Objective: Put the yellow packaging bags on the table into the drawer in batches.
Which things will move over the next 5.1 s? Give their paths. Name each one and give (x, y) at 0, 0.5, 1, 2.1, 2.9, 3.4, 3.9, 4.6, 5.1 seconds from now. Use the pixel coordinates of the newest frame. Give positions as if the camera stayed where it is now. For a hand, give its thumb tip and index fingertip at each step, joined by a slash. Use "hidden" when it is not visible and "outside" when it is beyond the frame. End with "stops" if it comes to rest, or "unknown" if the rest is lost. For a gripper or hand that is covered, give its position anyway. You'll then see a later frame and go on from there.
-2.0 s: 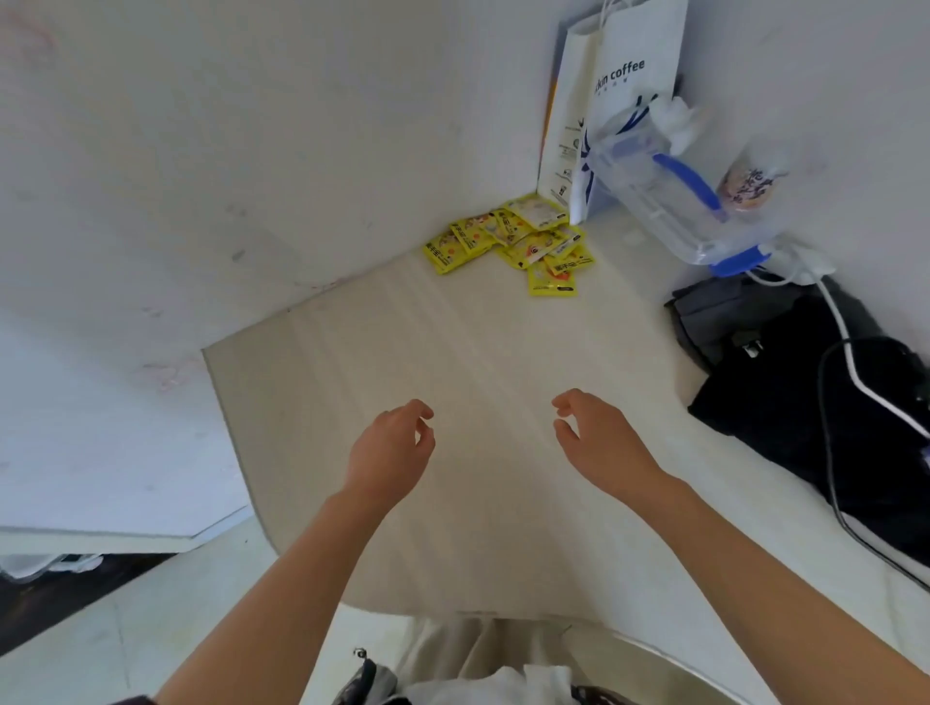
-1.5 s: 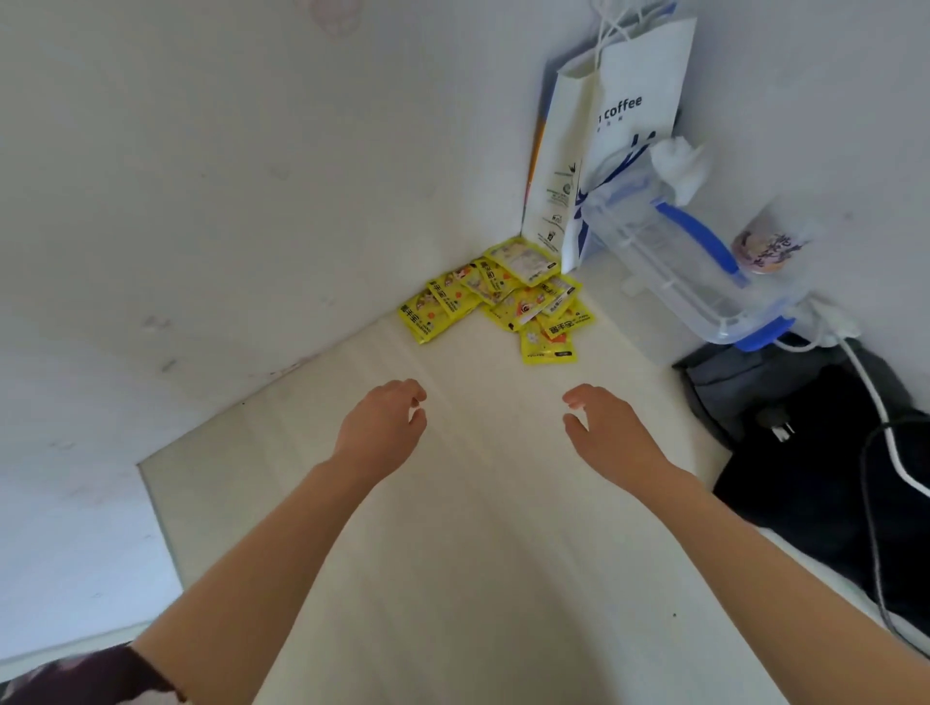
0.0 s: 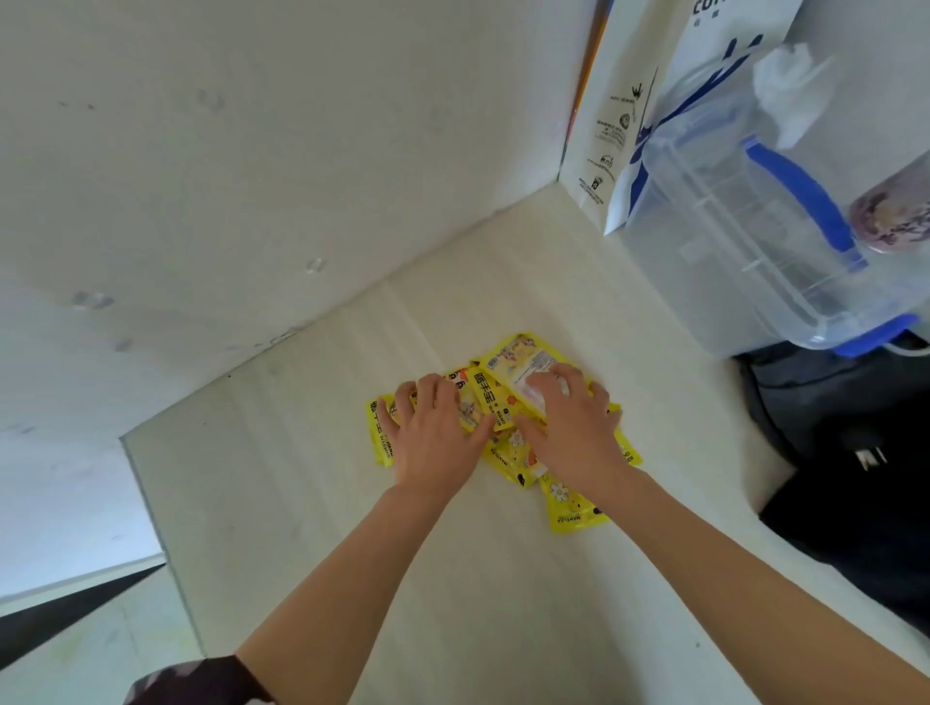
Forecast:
bunch of yellow packets: (484, 397) (497, 402) (533, 379) (510, 396) (408, 539) (406, 554) (430, 538) (452, 420) (449, 464)
bunch of yellow packets with white labels: (526, 369) (544, 372) (602, 359) (528, 482) (509, 571) (515, 586) (586, 502) (582, 413) (581, 410)
left hand: (492, 414)/(456, 399) (521, 408)/(500, 360) (505, 396)/(532, 341) (504, 385)/(488, 393) (403, 526)/(394, 523) (401, 536)/(394, 524) (430, 523)/(414, 499) (447, 407)/(432, 401) (445, 453)/(436, 449)
right hand: (517, 417)/(530, 383) (549, 396)/(582, 353) (618, 366)/(637, 350) (565, 497)/(553, 466) (536, 550)/(507, 524) (535, 572)/(520, 546) (607, 512)/(613, 485) (604, 412)/(604, 401) (599, 410)/(607, 398)

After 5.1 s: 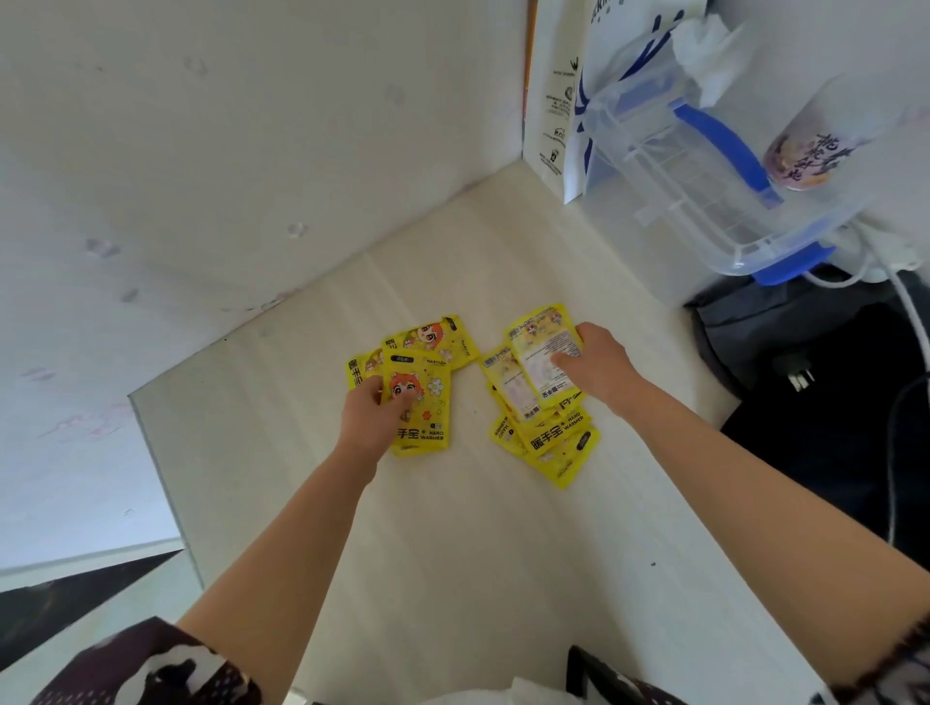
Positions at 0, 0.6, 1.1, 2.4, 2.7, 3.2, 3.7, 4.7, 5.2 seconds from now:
bunch of yellow packets: (417, 400) (394, 462) (391, 475) outside outside outside outside outside outside
bunch of yellow packets with white labels: (542, 356) (521, 389) (526, 395) outside outside outside outside outside outside
left hand: (416, 394)/(409, 392) (385, 457)/(384, 454) (382, 473)/(380, 467) outside outside outside outside outside outside
right hand: (556, 353)/(565, 344) (529, 393)/(538, 371) (533, 406)/(546, 382) outside outside outside outside outside outside

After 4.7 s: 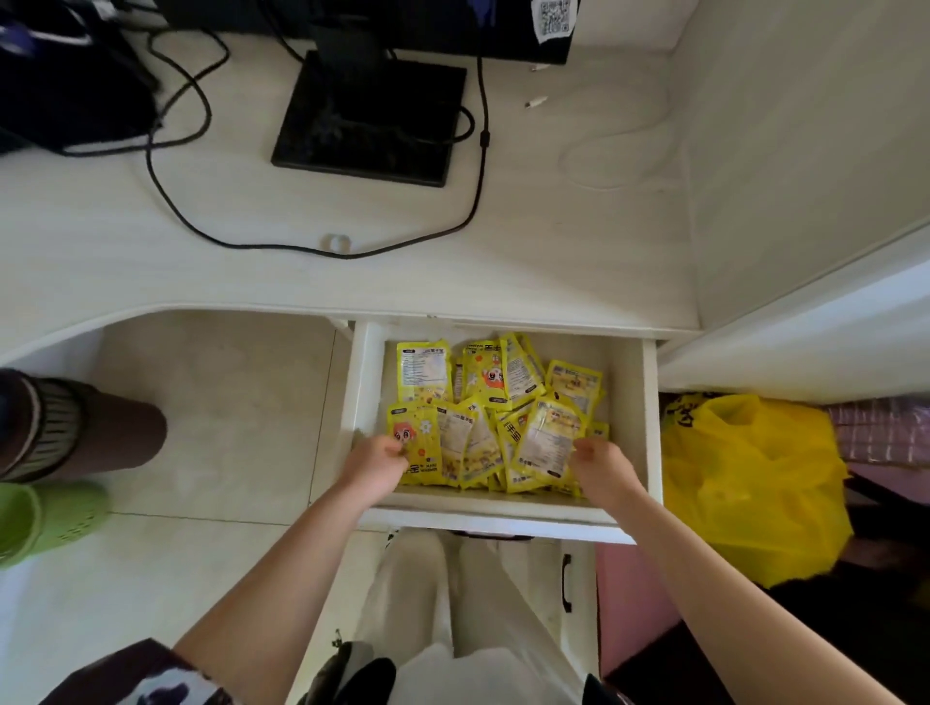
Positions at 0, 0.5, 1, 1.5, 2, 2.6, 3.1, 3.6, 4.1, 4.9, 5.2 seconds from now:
left hand: (403, 462)/(403, 451) (313, 533)/(322, 518) (59, 692)/(76, 661) outside outside outside outside outside outside outside outside
right hand: (578, 456)/(572, 444) (435, 488)/(423, 461) (192, 582)/(189, 557) outside outside outside outside outside outside outside outside

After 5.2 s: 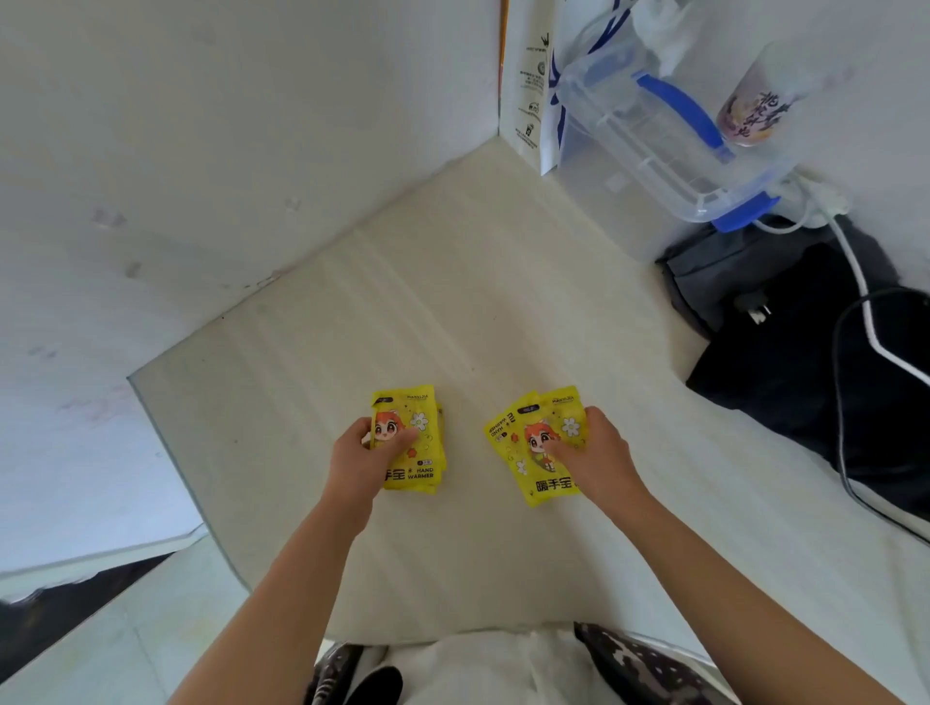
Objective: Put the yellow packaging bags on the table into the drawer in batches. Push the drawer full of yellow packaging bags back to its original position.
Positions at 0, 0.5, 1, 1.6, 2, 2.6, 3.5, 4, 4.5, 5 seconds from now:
bunch of yellow cartoon packets: (408, 438) (425, 553) outside outside outside outside outside outside stops
bunch of yellow cartoon packets: (541, 442) (579, 545) outside outside outside outside outside outside stops
left hand: (418, 434)/(404, 429) (434, 549)/(417, 533) outside/(417, 694) outside outside outside outside outside outside outside
right hand: (545, 437)/(563, 431) (578, 544)/(592, 524) outside outside outside outside outside outside outside outside

